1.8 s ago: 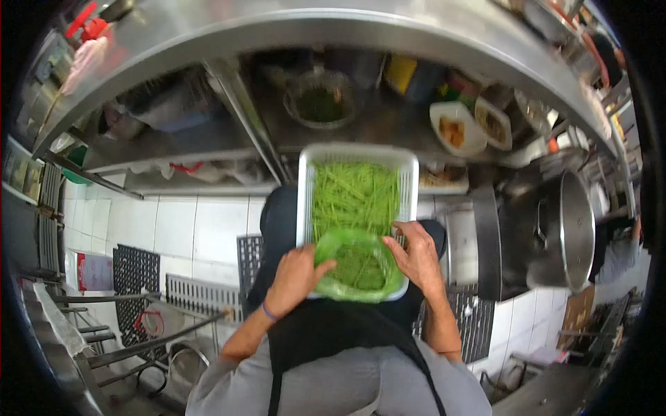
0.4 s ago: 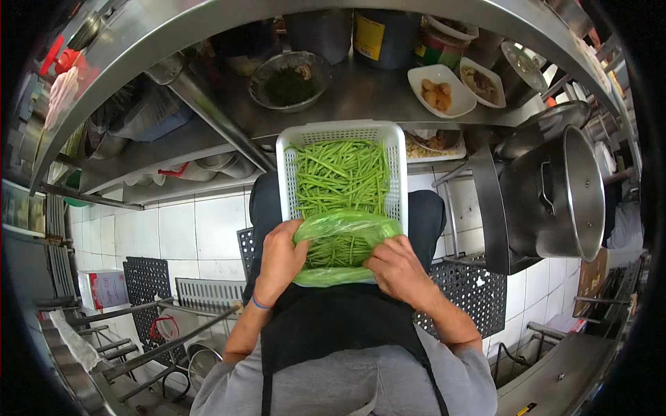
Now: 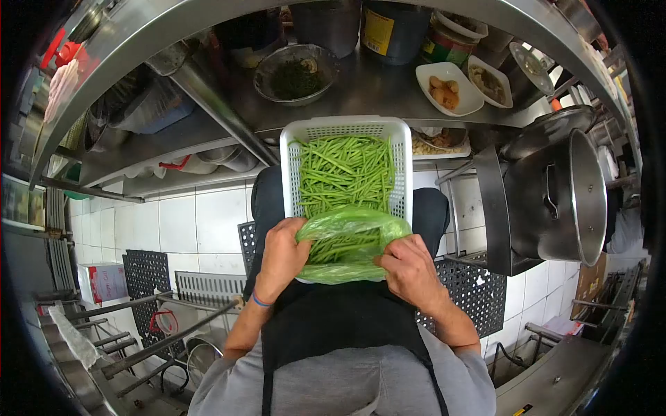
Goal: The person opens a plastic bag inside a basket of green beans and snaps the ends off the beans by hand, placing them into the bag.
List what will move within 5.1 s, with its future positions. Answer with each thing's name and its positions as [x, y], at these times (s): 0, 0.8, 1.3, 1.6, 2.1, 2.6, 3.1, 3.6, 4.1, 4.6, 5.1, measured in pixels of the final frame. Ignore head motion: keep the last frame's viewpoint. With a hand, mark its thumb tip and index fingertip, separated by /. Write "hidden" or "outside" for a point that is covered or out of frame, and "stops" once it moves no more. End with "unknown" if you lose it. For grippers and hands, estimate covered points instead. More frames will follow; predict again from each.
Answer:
green plastic bag of beans: [350, 244] [340, 238] [355, 239] [365, 239] [349, 235] stops
single green bean: hidden hidden hidden hidden [348, 248] [352, 244] [364, 247] [353, 238] [352, 238] [315, 182] hidden
left hand: [307, 236]/[308, 226] [332, 208]/[327, 202] [349, 213]/[350, 206] [359, 226]/[362, 215] [332, 251]/[331, 240] [350, 250]/[351, 258] [357, 253]/[356, 259] [347, 239]/[346, 235] [342, 239]/[336, 241] [322, 194]/[317, 183] [350, 235]/[345, 223]
right hand: [387, 269]/[381, 261] [383, 233]/[372, 218] [401, 240]/[404, 218] [402, 243]/[401, 228] [368, 247]/[368, 239] [360, 238]/[360, 234] [376, 227]/[379, 227] [356, 245]/[346, 242] [365, 245]/[362, 243] [381, 234]/[374, 229] [383, 229]/[377, 224]

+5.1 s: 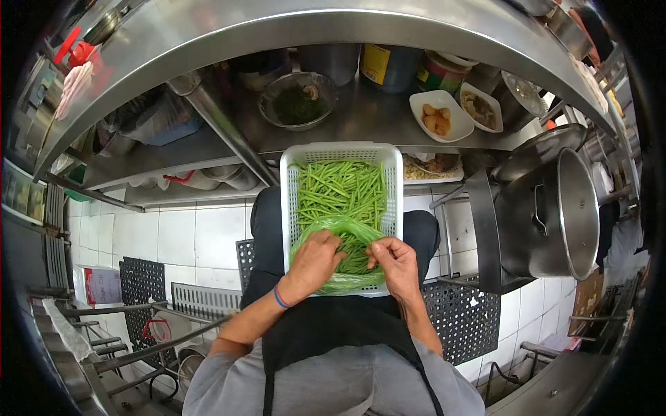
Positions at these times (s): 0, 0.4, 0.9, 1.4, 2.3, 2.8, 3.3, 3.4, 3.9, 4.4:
small bunch of green beans: hidden [341, 253] [335, 258] [338, 258] [331, 249] [327, 245] [328, 248] [325, 246] [322, 250] [320, 253]
left hand: [343, 253]/[339, 242] [337, 259]/[334, 253] [326, 264]/[325, 258] [324, 257]/[322, 256] [335, 258]/[332, 249] [326, 253]/[326, 243] [329, 249]/[332, 247] [321, 241]/[329, 242] [323, 265]/[324, 252] [332, 257]/[330, 248]
right hand: [374, 247]/[368, 243] [355, 253]/[349, 245] [356, 259]/[350, 250] [355, 267]/[347, 260] [343, 255]/[332, 260] [341, 257]/[335, 258] [362, 243]/[354, 237] [357, 245]/[352, 237] [349, 270]/[342, 263] [343, 274]/[344, 264]

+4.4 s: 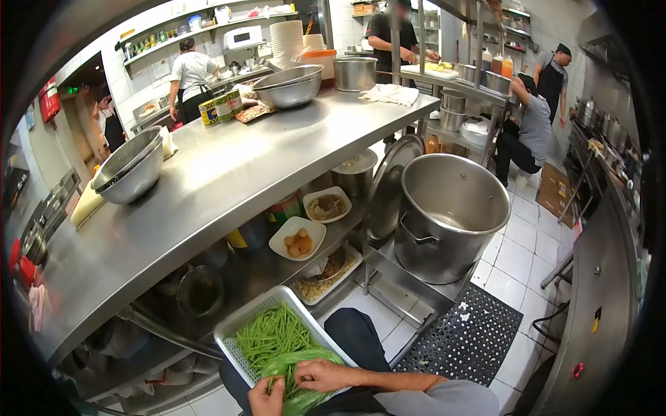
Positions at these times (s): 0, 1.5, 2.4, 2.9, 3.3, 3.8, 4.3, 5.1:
small bunch of green beans: [273, 384] [273, 379] [277, 381] [266, 379] [261, 379] [257, 385] [253, 386] [274, 381]
left hand: [281, 382]/[279, 377] [279, 377]/[288, 376] [281, 382]/[288, 392] [271, 374]/[281, 377] [266, 374]/[271, 375] [254, 377]/[260, 379] [260, 379]/[263, 382] [282, 379]/[289, 383]
right hand: [303, 388]/[299, 382] [297, 383]/[298, 383] [290, 376]/[284, 373] [295, 361]/[291, 364] [293, 381]/[295, 381] [297, 372]/[294, 372] [298, 379]/[293, 377] [292, 373]/[286, 368]

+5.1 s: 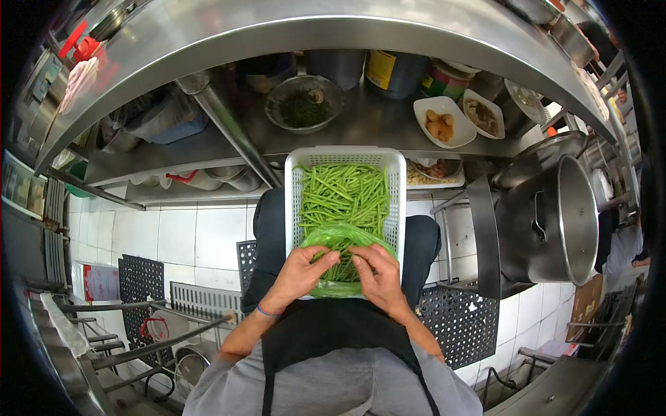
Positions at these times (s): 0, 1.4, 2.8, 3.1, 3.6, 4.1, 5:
small bunch of green beans: [327, 253] [315, 254] [309, 250] [333, 255] [302, 237] [305, 242] [313, 284]
left hand: [337, 256]/[337, 263] [324, 252]/[327, 260] [327, 250]/[326, 248] [341, 261]/[345, 253] [298, 231]/[308, 230] [306, 241]/[312, 241] [332, 256]/[328, 276]
right hand: [355, 258]/[353, 249] [356, 253]/[352, 254] [386, 267]/[389, 260] [348, 270]/[351, 265] [339, 265]/[330, 271] [345, 261]/[346, 265] [380, 242]/[373, 252]

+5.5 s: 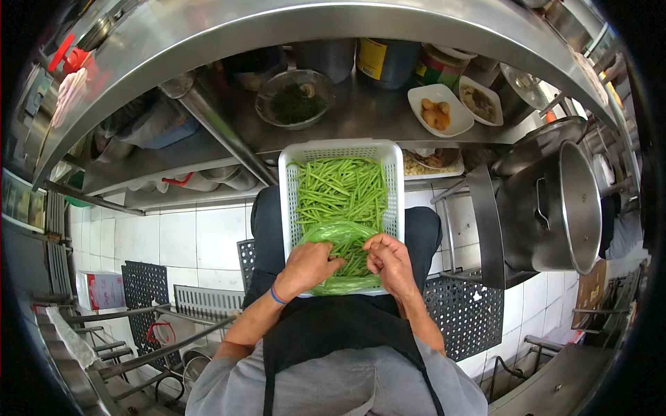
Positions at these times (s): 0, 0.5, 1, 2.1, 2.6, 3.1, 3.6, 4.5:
green plastic bag of beans: [341, 257] [341, 257] [341, 257] [341, 257] [341, 257] [341, 257] [338, 262] [350, 270]
small bunch of green beans: [304, 280] [298, 276] [326, 276] [333, 281] [340, 186] hidden hidden hidden
left hand: [341, 260]/[325, 258] [312, 279]/[301, 276] [333, 282]/[324, 279] [348, 284]/[336, 279] [355, 189]/[349, 173] [339, 264]/[329, 261] [321, 264]/[318, 260] [338, 262]/[336, 257]
right hand: [372, 244]/[365, 249] [347, 257]/[339, 246] [359, 249]/[356, 248] [341, 261]/[339, 266] [361, 265]/[356, 263] [356, 249]/[354, 242] [352, 257]/[352, 254] [374, 241]/[365, 239]

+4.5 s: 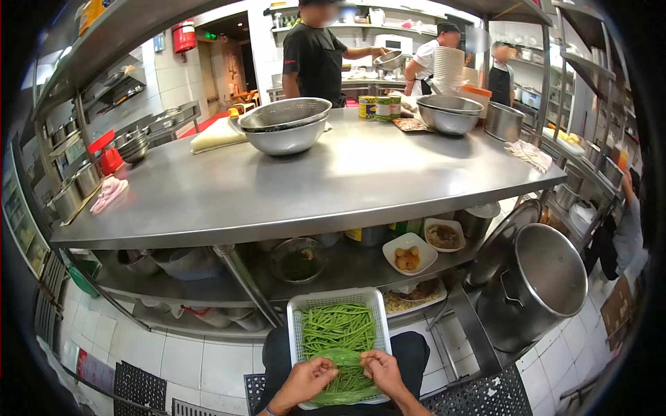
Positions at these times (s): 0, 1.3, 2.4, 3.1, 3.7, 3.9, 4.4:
single green bean: hidden hidden hidden hidden [344, 372] [338, 372] [331, 365]
left hand: [336, 373]/[335, 371] [334, 361]/[329, 348] [327, 345]/[317, 341] [351, 373]/[350, 368] [342, 375]/[340, 369] [346, 374]/[344, 369] [330, 362]/[327, 361]
right hand: [366, 360]/[358, 360] [370, 360]/[365, 366] [356, 376]/[352, 367] [372, 365]/[369, 359] [356, 376]/[356, 375] [369, 362]/[368, 364] [350, 367]/[341, 371]

